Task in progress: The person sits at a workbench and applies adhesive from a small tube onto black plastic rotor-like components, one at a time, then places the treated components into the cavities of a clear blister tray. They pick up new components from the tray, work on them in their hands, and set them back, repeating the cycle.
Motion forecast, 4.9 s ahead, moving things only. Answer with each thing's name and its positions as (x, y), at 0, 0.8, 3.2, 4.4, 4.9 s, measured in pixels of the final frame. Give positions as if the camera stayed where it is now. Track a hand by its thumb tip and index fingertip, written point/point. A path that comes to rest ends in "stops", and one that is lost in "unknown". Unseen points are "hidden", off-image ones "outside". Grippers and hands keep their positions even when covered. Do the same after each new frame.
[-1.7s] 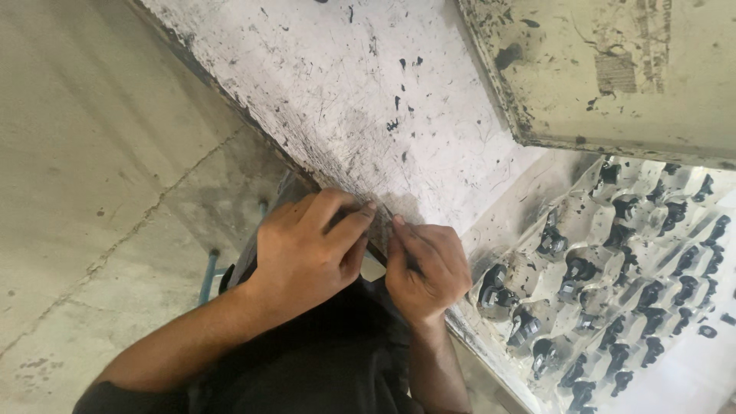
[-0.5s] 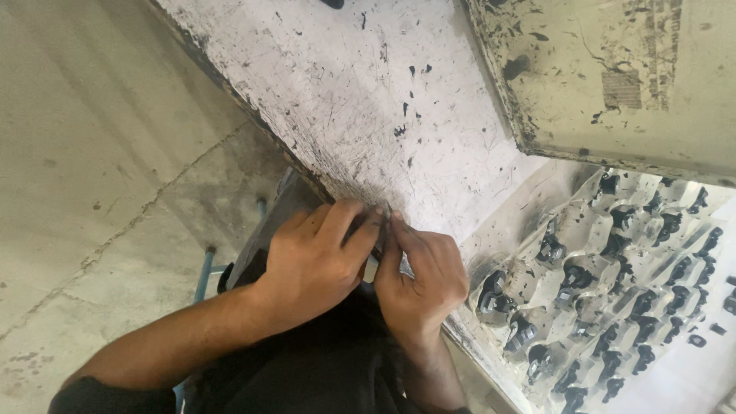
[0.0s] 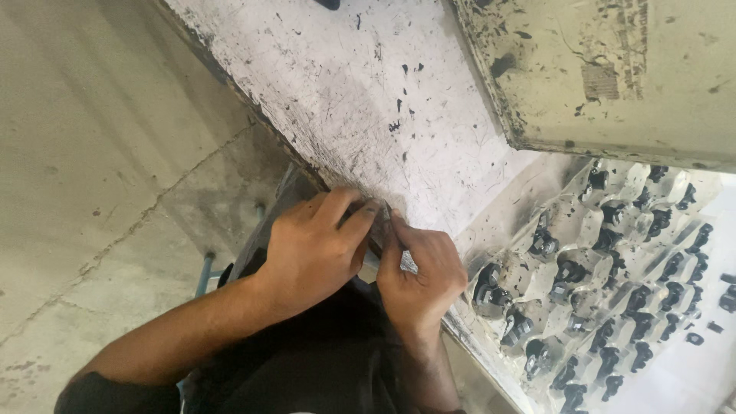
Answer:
small blade with taped handle: (386, 212) (406, 197) stops
left hand: (361, 232)/(373, 203) (358, 248)/(377, 242) outside unknown
right hand: (396, 232)/(396, 218) (410, 210)/(423, 192) (382, 245)/(388, 246) (380, 244)/(389, 240) (381, 243)/(389, 239)

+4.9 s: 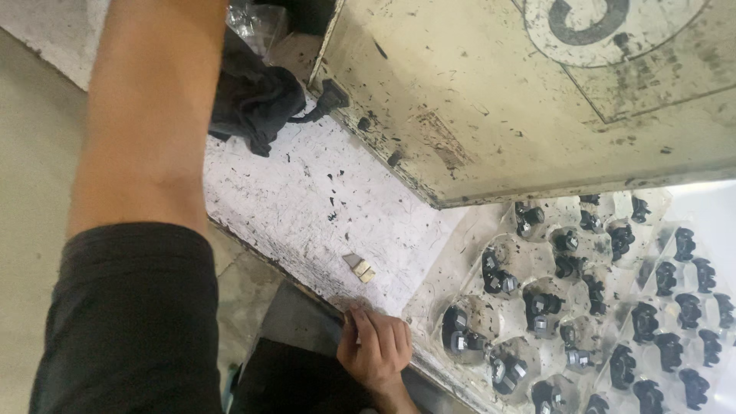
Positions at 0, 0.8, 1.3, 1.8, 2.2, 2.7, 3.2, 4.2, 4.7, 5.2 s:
blue and white adhesive tube: hidden (357, 253) (421, 357) outside outside outside (346, 400) (393, 399) (375, 399) (393, 407)
small white tube cap: hidden (413, 225) (467, 354) hidden hidden hidden hidden hidden hidden hidden
right hand: (352, 312)/(356, 307) (413, 319)/(411, 315) (426, 366)/(448, 369) outside/(401, 405) outside outside (340, 407)/(355, 400) (394, 395)/(406, 401) (374, 389)/(387, 387) (385, 398)/(403, 370)

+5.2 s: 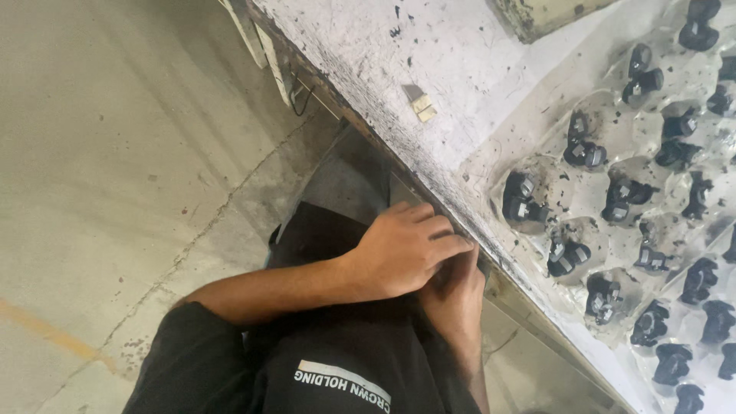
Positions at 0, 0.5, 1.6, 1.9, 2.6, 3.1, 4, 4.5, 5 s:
blue and white adhesive tube: (437, 267) (462, 271) (462, 298) (480, 302) (495, 295) (509, 287) (540, 378) (520, 360) outside
translucent pointed nozzle: hidden (458, 250) (469, 285) (467, 268) (488, 266) (507, 244) (501, 323) (527, 339) outside
black rotor-like component: hidden hidden hidden hidden (725, 377) (725, 377) (725, 377) (725, 377) (734, 403)
left hand: (439, 262)/(471, 245) (440, 271)/(438, 261) (446, 275)/(475, 287) (481, 283)/(495, 239) (492, 281)/(491, 235) (492, 245)/(478, 214) (601, 387)/(617, 350) (684, 368)/(704, 370) outside/(726, 390)
right hand: (428, 263)/(451, 238) (442, 268)/(474, 249) (448, 305)/(449, 282) (453, 294)/(480, 286) (472, 292)/(506, 293) (512, 315)/(538, 310) (511, 356)/(488, 340) (523, 379)/(517, 347) outside

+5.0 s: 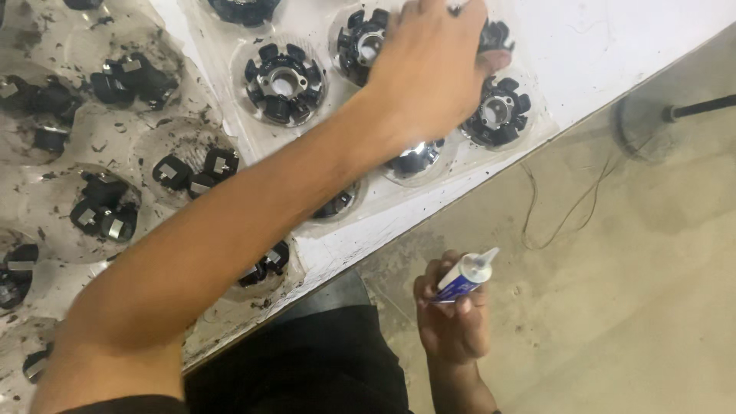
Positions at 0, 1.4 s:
blue and white adhesive tube: (460, 282) (274, 375)
translucent pointed nozzle: (488, 256) (218, 359)
black rotor-like component: (481, 40) outside
left hand: (494, 69)/(462, 43) outside
right hand: (463, 303)/(461, 261) (276, 367)/(284, 384)

